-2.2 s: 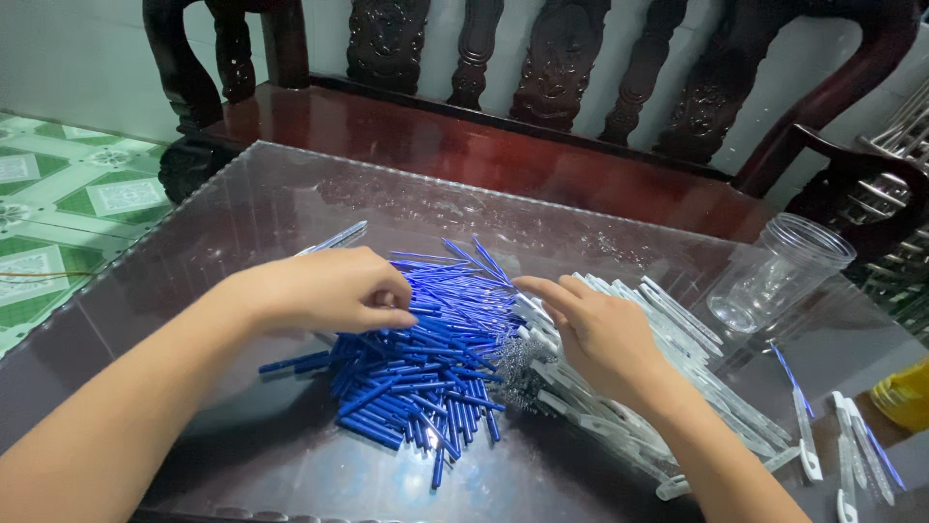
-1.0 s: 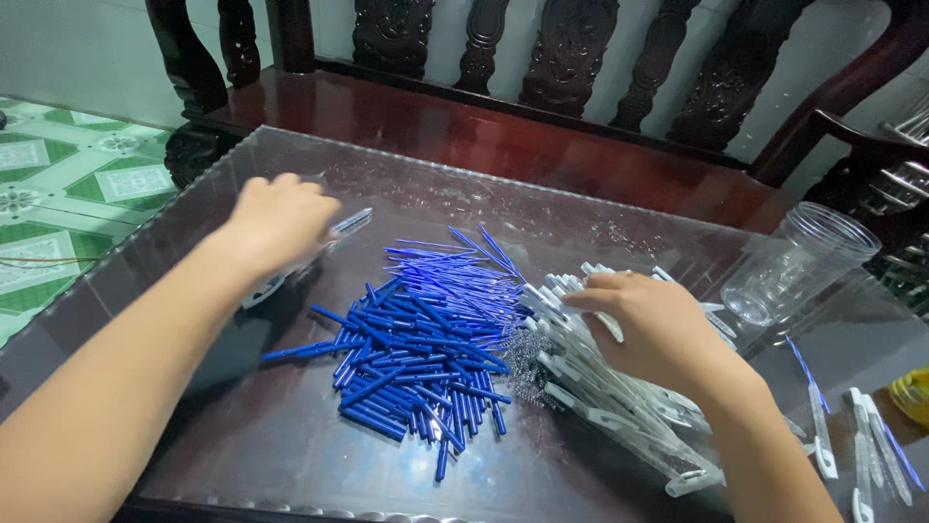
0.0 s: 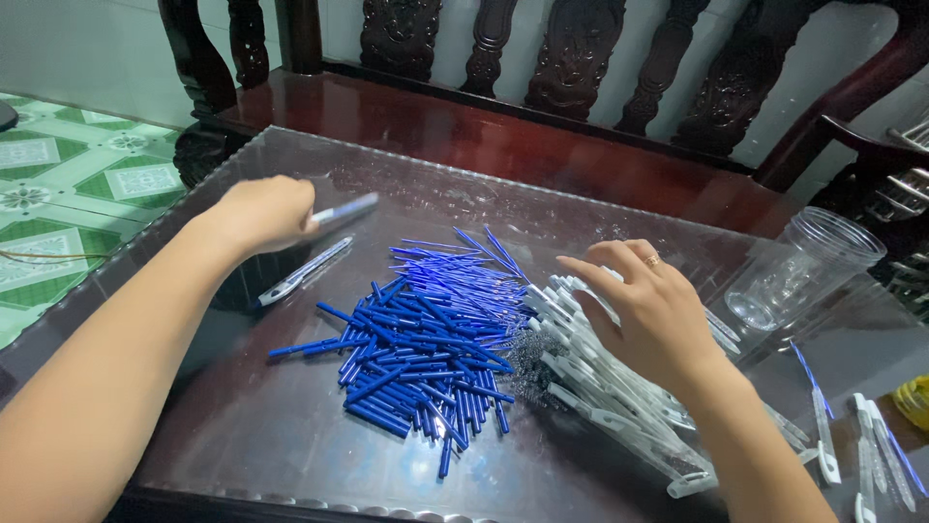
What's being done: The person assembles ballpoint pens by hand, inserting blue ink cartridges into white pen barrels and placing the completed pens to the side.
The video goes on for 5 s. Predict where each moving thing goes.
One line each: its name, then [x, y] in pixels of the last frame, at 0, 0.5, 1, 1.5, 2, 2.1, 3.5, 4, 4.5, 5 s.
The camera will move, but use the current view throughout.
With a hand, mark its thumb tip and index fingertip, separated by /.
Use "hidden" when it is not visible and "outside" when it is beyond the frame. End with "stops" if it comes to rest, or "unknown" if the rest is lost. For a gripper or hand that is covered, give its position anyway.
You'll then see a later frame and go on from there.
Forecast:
white and blue ballpoint pen: [328, 216] [486, 303] [487, 314] hidden hidden hidden hidden hidden hidden hidden
white and blue ballpoint pen: [305, 270] [305, 270] [305, 270] [305, 270] [305, 270] [305, 270] [305, 270] [305, 270] [305, 273] [333, 224]
left hand: [312, 221]/[298, 222] [495, 295]/[484, 305] [463, 301]/[445, 314] [454, 331]/[424, 351] [430, 312]/[390, 320] [415, 294]/[398, 315] [417, 253]/[412, 256] [320, 273]/[285, 246] [288, 282]/[279, 276] [314, 232]/[298, 226]
right hand: [584, 295]/[567, 269] [529, 326]/[508, 292] [519, 328]/[507, 303] [529, 358]/[471, 333] [565, 339]/[495, 305] [570, 330]/[509, 293] [581, 325]/[534, 306] [596, 339]/[559, 329] [598, 326]/[570, 308] [618, 302]/[615, 286]

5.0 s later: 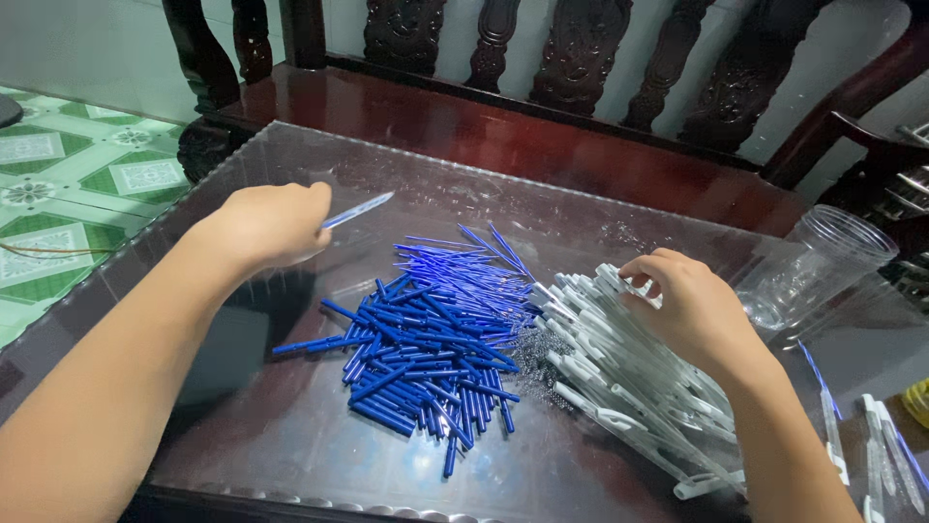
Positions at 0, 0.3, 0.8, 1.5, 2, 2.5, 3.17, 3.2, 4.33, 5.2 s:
white and blue ballpoint pen: [340, 219] [392, 210] [424, 254] [471, 320] [494, 310] [515, 302] [504, 309] [505, 309] hidden hidden
left hand: [319, 227]/[303, 221] [382, 229]/[355, 218] [475, 292]/[478, 312] [477, 335]/[455, 317] [437, 303]/[389, 312] [447, 334]/[424, 293] [498, 319]/[487, 319] [496, 317]/[487, 315] [416, 219]/[402, 219] [420, 200]/[446, 204]
right hand: [626, 300]/[623, 284] [616, 311]/[625, 291] [509, 339]/[508, 265] [514, 333]/[492, 310] [533, 331]/[481, 301] [525, 313]/[517, 297] [525, 321]/[508, 307] [523, 322]/[508, 306] [620, 318]/[591, 303] [606, 286]/[598, 269]

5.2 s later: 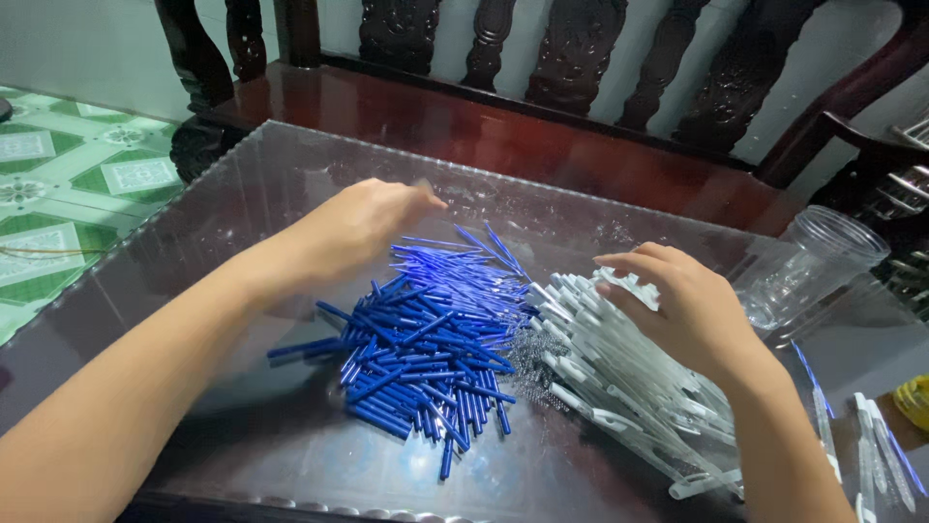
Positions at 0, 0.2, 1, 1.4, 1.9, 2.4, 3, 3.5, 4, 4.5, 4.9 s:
white translucent pen barrel: hidden hidden hidden hidden hidden hidden hidden hidden [583, 321] [563, 311] [561, 312]
left hand: [417, 207]/[443, 210] [464, 461]/[487, 419] [379, 469]/[378, 445] [335, 388]/[327, 371] [539, 292]/[482, 275] unknown
right hand: [602, 290]/[594, 273] [589, 292]/[579, 267] [581, 318]/[568, 292] [583, 313]/[571, 287] [581, 310]/[568, 288] [644, 320]/[577, 286] [603, 330]/[596, 302] [595, 337]/[597, 319] [574, 339]/[577, 324] [576, 311]/[570, 305] [575, 310]/[562, 305]

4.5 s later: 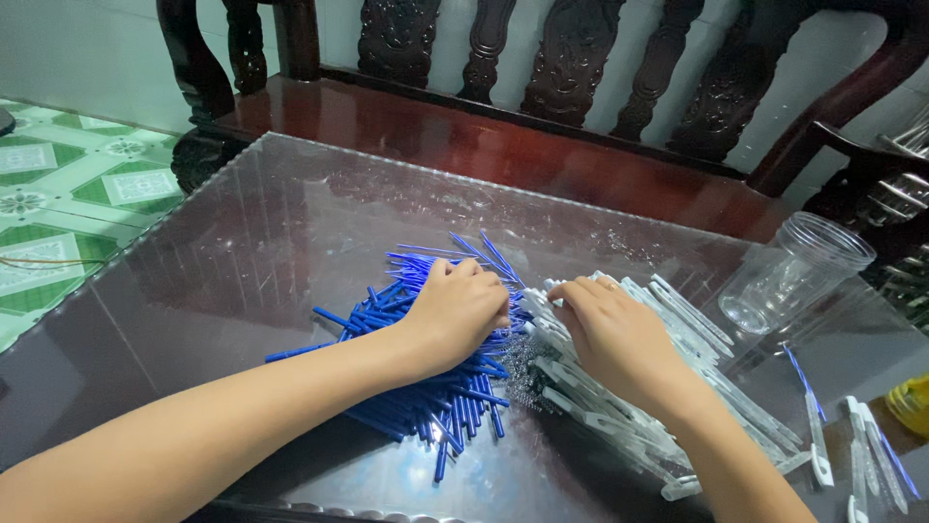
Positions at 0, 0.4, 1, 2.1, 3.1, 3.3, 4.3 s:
white translucent pen barrel: [552, 311] [550, 312] [545, 315] [551, 305] [566, 296] [564, 305] [556, 311]
left hand: [502, 321]/[494, 317] [497, 335]/[485, 326] [481, 343]/[471, 336] [500, 296]/[496, 297] [438, 295]/[443, 288] [446, 285]/[440, 287] [410, 260]/[413, 261]
right hand: [564, 311]/[558, 305] [563, 310]/[551, 305] [556, 317]/[551, 318] [555, 311]/[551, 307] [578, 295]/[545, 262] [563, 303]/[537, 281] [556, 305]/[530, 291]

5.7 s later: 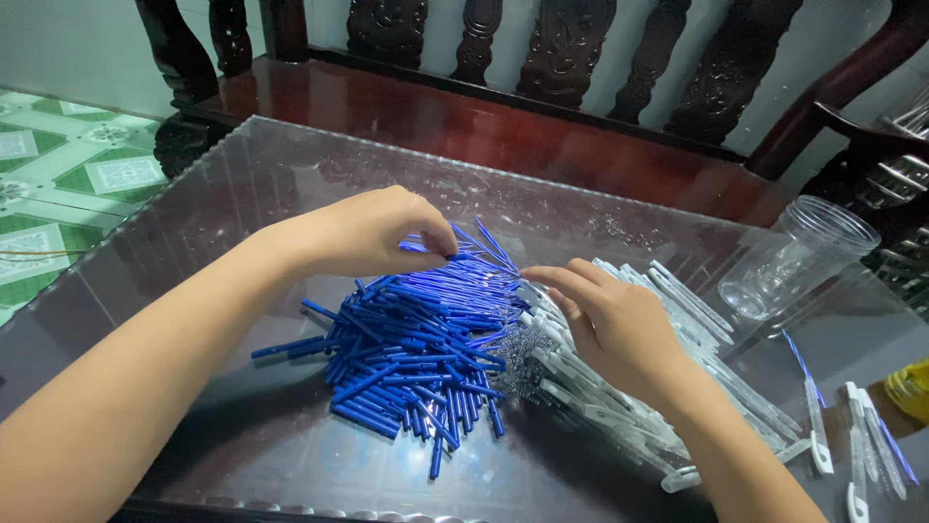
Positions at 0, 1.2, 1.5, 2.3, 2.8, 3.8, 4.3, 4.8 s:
white translucent pen barrel: [552, 298] [520, 288] [522, 289] [516, 288] [320, 185] [335, 221] stops
white translucent pen barrel: hidden hidden hidden hidden hidden hidden [605, 265] [573, 321]
dark blue pen plunger: [418, 248] [501, 288] [503, 287] hidden hidden [293, 238] stops
left hand: [443, 262]/[454, 263] [491, 281]/[473, 282] [512, 285]/[478, 283] [522, 293]/[500, 275] [294, 186]/[289, 193] [385, 114]/[446, 141] [510, 351]/[517, 329] [511, 334]/[505, 332]
right hand: [557, 290]/[525, 274] [547, 297]/[542, 284] [550, 294]/[542, 287] [548, 294]/[541, 290] [676, 254]/[647, 215] [599, 284]/[606, 278] [605, 260]/[603, 254] [551, 326]/[547, 325]

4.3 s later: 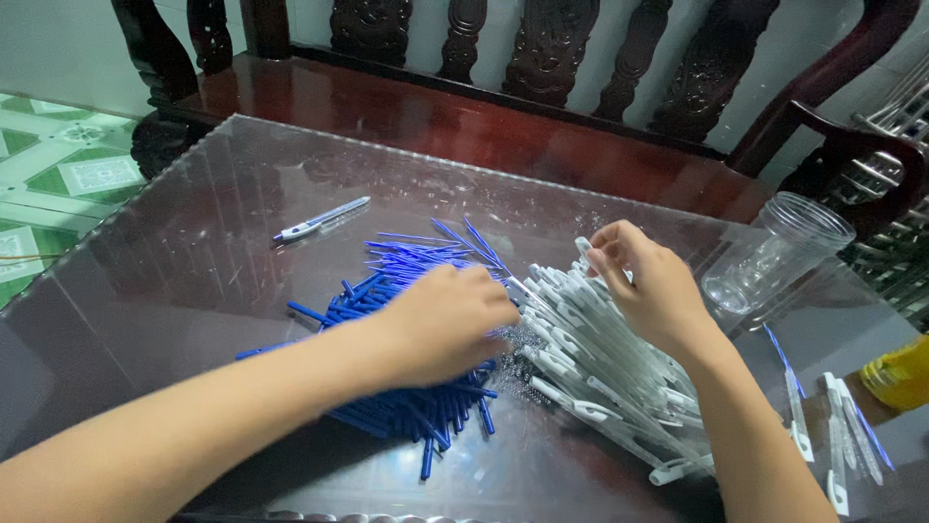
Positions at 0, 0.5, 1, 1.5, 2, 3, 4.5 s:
white translucent pen barrel: [592, 261] [561, 317] [557, 309] [556, 305] [553, 285] [561, 288] [538, 297]
thin blue ink cartridge: hidden hidden hidden hidden hidden [438, 255] [495, 271]
left hand: [500, 348]/[506, 327] [501, 332]/[495, 329] [502, 332]/[494, 332] [490, 290]/[485, 303] [505, 252]/[521, 232] [416, 258]/[419, 255] [492, 281]/[478, 262]
right hand: [592, 257]/[590, 251] [540, 323]/[536, 321] [548, 318]/[544, 313] [546, 311]/[535, 304] [560, 277]/[535, 280] [550, 292]/[536, 279] [539, 303]/[497, 280]

